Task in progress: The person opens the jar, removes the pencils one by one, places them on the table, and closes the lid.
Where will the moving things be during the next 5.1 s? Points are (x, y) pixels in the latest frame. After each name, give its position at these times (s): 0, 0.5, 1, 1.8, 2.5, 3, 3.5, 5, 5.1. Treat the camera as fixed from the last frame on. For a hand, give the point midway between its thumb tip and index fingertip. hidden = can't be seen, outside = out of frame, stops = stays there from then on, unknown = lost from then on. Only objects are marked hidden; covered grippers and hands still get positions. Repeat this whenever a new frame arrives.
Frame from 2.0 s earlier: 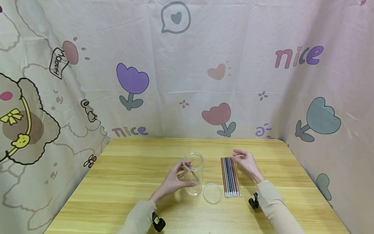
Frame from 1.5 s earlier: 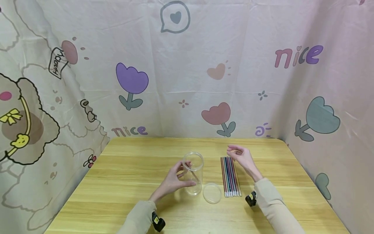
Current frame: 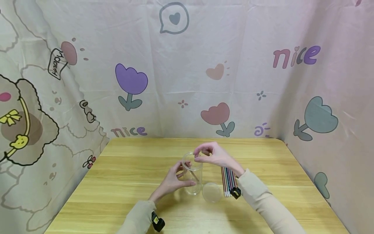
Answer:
red striped pencil: (193, 174) (193, 174) (193, 173) (191, 171) (193, 163) (200, 157) (208, 152) (239, 150) (239, 151)
right hand: (189, 159) (182, 164) (180, 167) (183, 163) (194, 151) (205, 143) (216, 139) (247, 134) (246, 134)

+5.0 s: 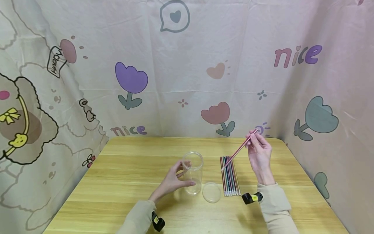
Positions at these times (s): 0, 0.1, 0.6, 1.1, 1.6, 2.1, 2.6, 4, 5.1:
red striped pencil: (239, 150) (240, 151) (240, 156) (239, 161) (240, 165) (240, 168) (240, 170) (238, 174) (238, 175)
right hand: (248, 134) (247, 134) (241, 137) (235, 142) (233, 146) (232, 149) (232, 152) (231, 160) (230, 161)

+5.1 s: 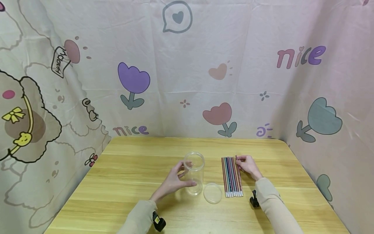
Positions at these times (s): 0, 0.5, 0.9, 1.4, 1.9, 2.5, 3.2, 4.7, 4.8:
right hand: (231, 162) (232, 163) (232, 162) (229, 162) (221, 173) (211, 186) (208, 194) stops

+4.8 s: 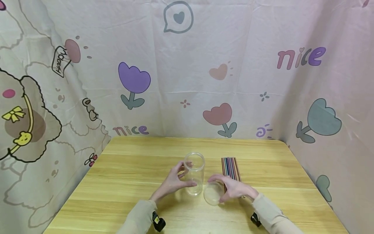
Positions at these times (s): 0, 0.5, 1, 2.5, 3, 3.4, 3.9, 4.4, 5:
clear round plastic jar lid: (213, 192) (214, 184) (215, 174) (202, 159) (198, 159) (196, 159) stops
right hand: (209, 195) (210, 186) (211, 176) (197, 160) (194, 160) (191, 161) stops

